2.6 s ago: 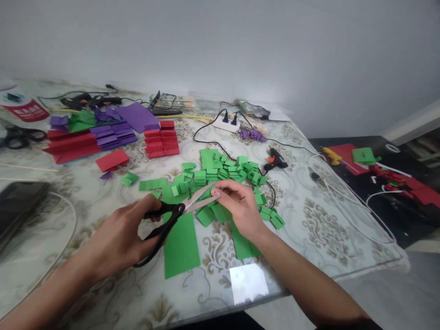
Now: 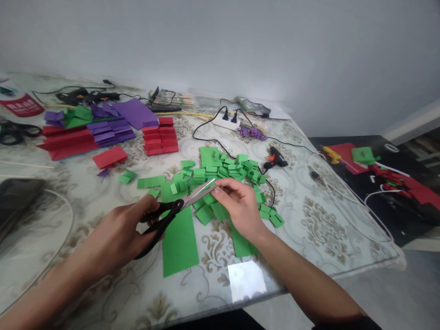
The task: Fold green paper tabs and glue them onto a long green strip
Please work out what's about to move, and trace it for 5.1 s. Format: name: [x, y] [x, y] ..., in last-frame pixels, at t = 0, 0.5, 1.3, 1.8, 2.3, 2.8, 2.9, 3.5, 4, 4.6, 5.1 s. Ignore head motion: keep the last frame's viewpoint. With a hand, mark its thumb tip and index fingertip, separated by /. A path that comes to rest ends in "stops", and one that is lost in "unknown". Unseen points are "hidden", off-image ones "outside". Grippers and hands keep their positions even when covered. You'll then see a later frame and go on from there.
black-handled scissors: [175, 208] [176, 209] [175, 209] [175, 209] [176, 208] [176, 208] [176, 208] [167, 191] [168, 198] [167, 194] [172, 210]
folded green paper tab with slits: [208, 191] [208, 190] [208, 192] [209, 192] [209, 191] [209, 190] [209, 190] [199, 203] [183, 216] [203, 192] [206, 184]
left hand: [162, 222]/[157, 218] [160, 223]/[155, 218] [161, 223]/[156, 220] [161, 223]/[151, 223] [159, 221]/[152, 220] [160, 220]/[151, 222] [160, 221]/[152, 222] [177, 217]/[169, 213] [174, 217]/[162, 213] [168, 214]/[154, 212] [170, 226]/[160, 214]
right hand: [211, 189]/[210, 188] [205, 196]/[209, 188] [204, 199]/[211, 187] [204, 196]/[211, 188] [205, 195]/[211, 187] [205, 195]/[211, 188] [205, 194]/[211, 187] [200, 198]/[207, 186] [182, 231]/[184, 213] [201, 198]/[207, 189] [207, 192]/[221, 184]

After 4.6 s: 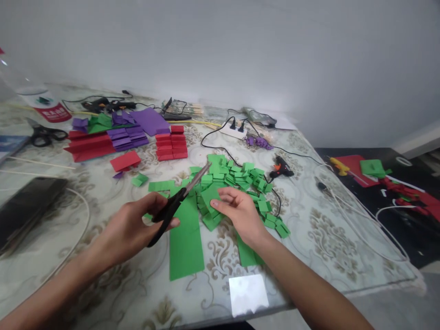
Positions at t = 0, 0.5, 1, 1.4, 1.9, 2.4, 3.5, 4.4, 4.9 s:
black-handled scissors: [179, 198] [181, 213] [182, 215] [181, 215] [180, 214] [180, 212] [165, 197] stops
folded green paper tab with slits: [211, 197] [215, 190] [211, 195] [211, 196] [211, 197] [210, 196] [201, 215] [196, 229] [191, 228]
left hand: [178, 217]/[164, 214] [179, 228]/[169, 217] [172, 228]/[171, 218] [170, 229]/[168, 220] [169, 225]/[167, 220] [167, 224]/[160, 224] [154, 204]/[151, 205] [183, 224]/[189, 226] [185, 225]/[188, 224]
right hand: [210, 203]/[215, 195] [216, 197]/[228, 191] [213, 202]/[227, 192] [212, 205]/[227, 193] [212, 207]/[228, 193] [212, 204]/[228, 193] [205, 207]/[208, 205] [201, 221]/[196, 222] [193, 226]/[193, 221]

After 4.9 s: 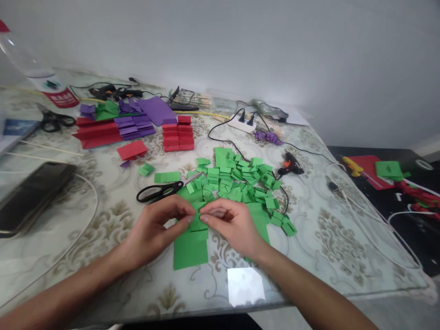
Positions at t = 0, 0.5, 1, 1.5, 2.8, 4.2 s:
folded green paper tab with slits: [197, 221] [196, 223] [194, 216] [197, 217] [199, 241] [212, 238]
left hand: [191, 217]/[194, 217] [189, 207]/[192, 207] [189, 219]/[195, 210] [194, 215]/[195, 213] [184, 254]/[191, 247] [197, 262]/[210, 245]
right hand: [200, 219]/[199, 213] [196, 248]/[193, 214] [197, 219]/[201, 214] [197, 221]/[199, 210] [217, 255]/[202, 242] [211, 274]/[207, 251]

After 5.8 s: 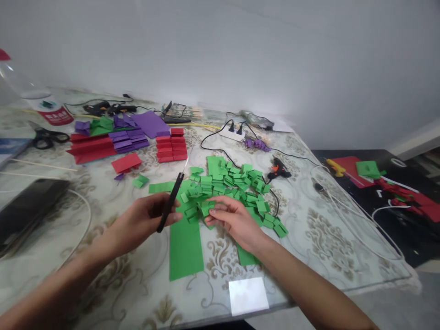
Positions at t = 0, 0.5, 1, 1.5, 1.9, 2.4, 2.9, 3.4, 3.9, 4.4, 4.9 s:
black-handled scissors: [175, 190] [175, 190] [183, 195] [178, 193] [182, 196] [198, 214] [187, 201] [188, 216] stops
folded green paper tab with slits: [206, 208] [198, 221] [196, 228] [198, 232] [201, 218] [204, 227] [201, 230] [217, 209] stops
left hand: [183, 216]/[177, 209] [192, 209]/[188, 213] [194, 224]/[187, 217] [192, 225]/[187, 217] [197, 226]/[189, 218] [186, 235]/[184, 235] [188, 226]/[183, 224] [180, 234]/[169, 235] [168, 230]/[170, 230] [169, 228]/[173, 227] [167, 227]/[169, 229]
right hand: [209, 211]/[208, 200] [209, 208]/[198, 213] [198, 223]/[197, 221] [193, 248]/[192, 229] [199, 228]/[216, 217] [197, 238]/[199, 221] [196, 234]/[199, 232] [221, 203]/[223, 215] [222, 203]/[218, 211] stops

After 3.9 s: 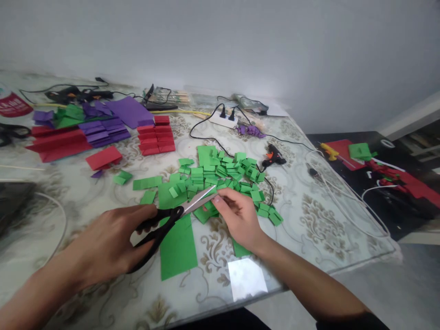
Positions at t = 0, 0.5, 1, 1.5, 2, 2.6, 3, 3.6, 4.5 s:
black-handled scissors: [174, 215] [174, 215] [174, 215] [174, 214] [173, 213] [152, 187] [152, 195] [145, 199] [145, 199]
folded green paper tab with slits: [208, 204] [206, 205] [206, 206] [206, 208] [206, 209] [202, 206] [197, 214] [187, 230] [185, 237]
left hand: [155, 230]/[158, 229] [155, 228]/[161, 225] [153, 227]/[157, 228] [153, 226]/[157, 226] [153, 226]/[154, 228] [143, 204]/[133, 210] [141, 203]/[135, 206] [181, 227]/[173, 238] [184, 225]/[183, 230]
right hand: [212, 197]/[209, 205] [211, 200]/[208, 208] [211, 200]/[207, 208] [211, 199]/[208, 209] [211, 199]/[209, 210] [205, 201]/[205, 214] [199, 212]/[200, 202] [190, 232]/[191, 228] [181, 234]/[191, 238]

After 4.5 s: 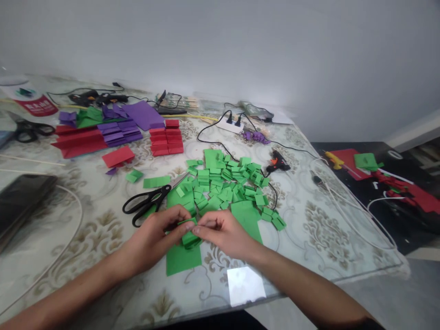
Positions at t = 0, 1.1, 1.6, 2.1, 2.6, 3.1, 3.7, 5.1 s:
black glue gun with orange trigger: [278, 162] [278, 162] [276, 159] [280, 160] [293, 143] [343, 90] [227, 180] [218, 212]
folded green paper tab with slits: [190, 235] [202, 236] stops
folded green paper tab: hidden hidden hidden hidden hidden hidden [166, 226] [186, 240]
left hand: [191, 222]/[189, 228] [176, 256]/[190, 246] [161, 244]/[151, 261] [170, 233]/[168, 238] [210, 219]/[206, 207] [198, 204]/[196, 208] [164, 210]/[170, 216] [182, 250]/[186, 242]
right hand: [189, 231]/[198, 236] [217, 247]/[208, 241] [271, 161]/[269, 163] [277, 164]/[284, 162] [292, 146]/[292, 145] [332, 115]/[333, 109] [228, 193]/[227, 186] [200, 227]/[205, 225]

